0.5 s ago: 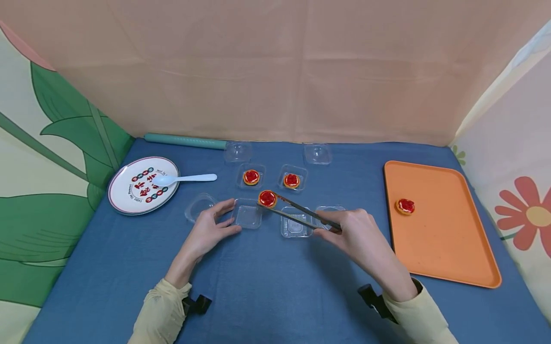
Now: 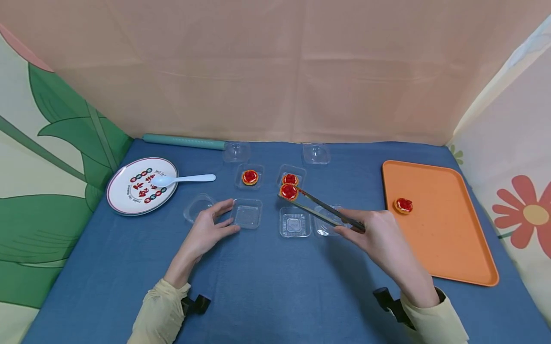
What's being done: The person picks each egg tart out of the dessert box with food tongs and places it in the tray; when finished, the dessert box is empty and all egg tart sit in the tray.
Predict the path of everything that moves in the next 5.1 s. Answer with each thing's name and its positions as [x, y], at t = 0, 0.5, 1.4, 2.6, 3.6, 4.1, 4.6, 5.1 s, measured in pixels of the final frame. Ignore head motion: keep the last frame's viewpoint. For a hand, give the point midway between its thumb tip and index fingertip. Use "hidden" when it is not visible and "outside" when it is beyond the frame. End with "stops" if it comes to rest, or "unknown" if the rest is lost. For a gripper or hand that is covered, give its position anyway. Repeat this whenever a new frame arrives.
metal food tongs: [325, 212] [356, 209] [412, 215] [466, 238] [472, 243] [484, 244] [445, 216] [359, 191]
egg tart with red topping: [288, 192] [319, 186] [374, 185] [437, 208] stops
left hand: [233, 214] [233, 214] [233, 214] [233, 213] [233, 213] [229, 205] [223, 178] [231, 176]
right hand: [332, 222] [362, 222] [415, 230] [476, 256] [483, 261] [497, 260] [453, 237] [367, 206]

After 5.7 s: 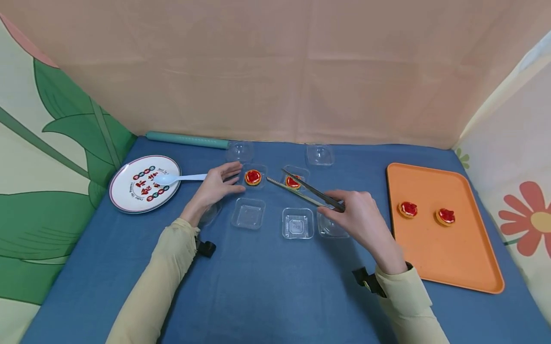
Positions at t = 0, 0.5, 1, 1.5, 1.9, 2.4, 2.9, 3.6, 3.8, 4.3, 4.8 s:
metal food tongs: [307, 191] [283, 186] [280, 185] stops
right hand: [317, 205] [294, 199] [289, 199] [285, 196] stops

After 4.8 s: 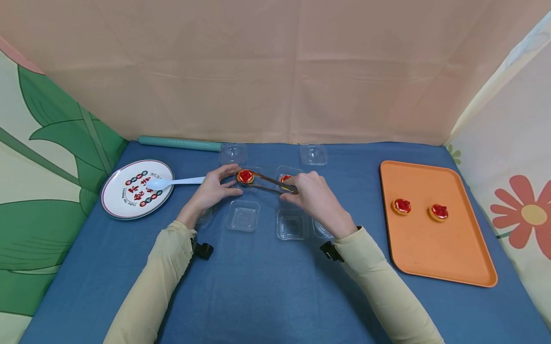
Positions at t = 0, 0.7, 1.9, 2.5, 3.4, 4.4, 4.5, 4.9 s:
metal food tongs: [270, 185] [280, 183] [317, 194] [353, 201] [398, 233] [440, 276] [441, 277] [442, 282]
egg tart with red topping: [245, 177] [252, 174] [287, 178] [318, 180] [359, 200] [405, 236] stops
right hand: [278, 195] [287, 193] [326, 204] [361, 215] [405, 248] [453, 293] [453, 296] [453, 301]

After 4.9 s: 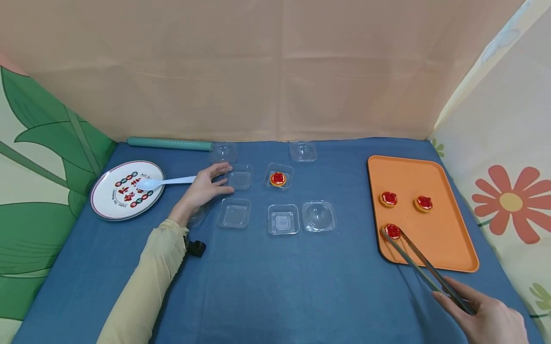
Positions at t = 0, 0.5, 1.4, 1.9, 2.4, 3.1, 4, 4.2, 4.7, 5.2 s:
metal food tongs: [427, 269] [429, 272] [386, 222] [327, 192] [311, 189] [309, 188] [307, 186] stops
right hand: [437, 287] [442, 292] [394, 239] [340, 206] [323, 200] [320, 197] [317, 195] stops

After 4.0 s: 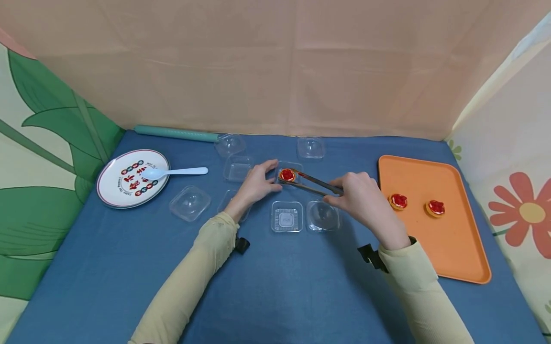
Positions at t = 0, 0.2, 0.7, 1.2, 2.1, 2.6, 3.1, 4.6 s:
metal food tongs: [313, 184] [311, 184] [310, 183] [310, 182] [311, 182] [316, 182] [326, 184] [373, 202]
egg tart with red topping: [288, 176] [285, 175] [284, 174] [283, 173] [285, 173] [288, 172] [295, 172] [333, 181]
right hand: [323, 195] [321, 194] [320, 193] [320, 192] [323, 192] [326, 192] [334, 194] [382, 214]

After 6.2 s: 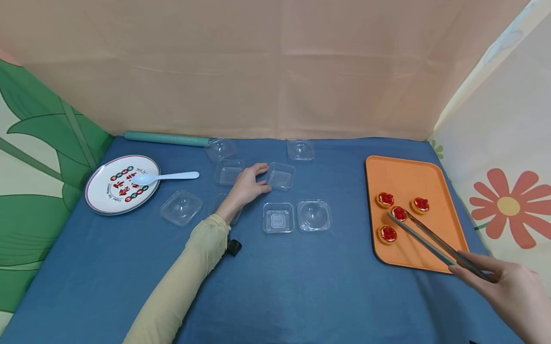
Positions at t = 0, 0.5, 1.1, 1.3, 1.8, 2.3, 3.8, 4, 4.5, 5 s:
metal food tongs: [441, 247] [453, 261] [463, 271] [463, 273] [466, 272] [467, 269] [347, 197] [343, 196] [337, 196] [334, 198]
egg tart with red topping: [399, 214] [414, 227] [423, 235] stops
right hand: [452, 263] [468, 281] [481, 289] [483, 291] [488, 291] [488, 289] [355, 211] [351, 210] [346, 209] [344, 214]

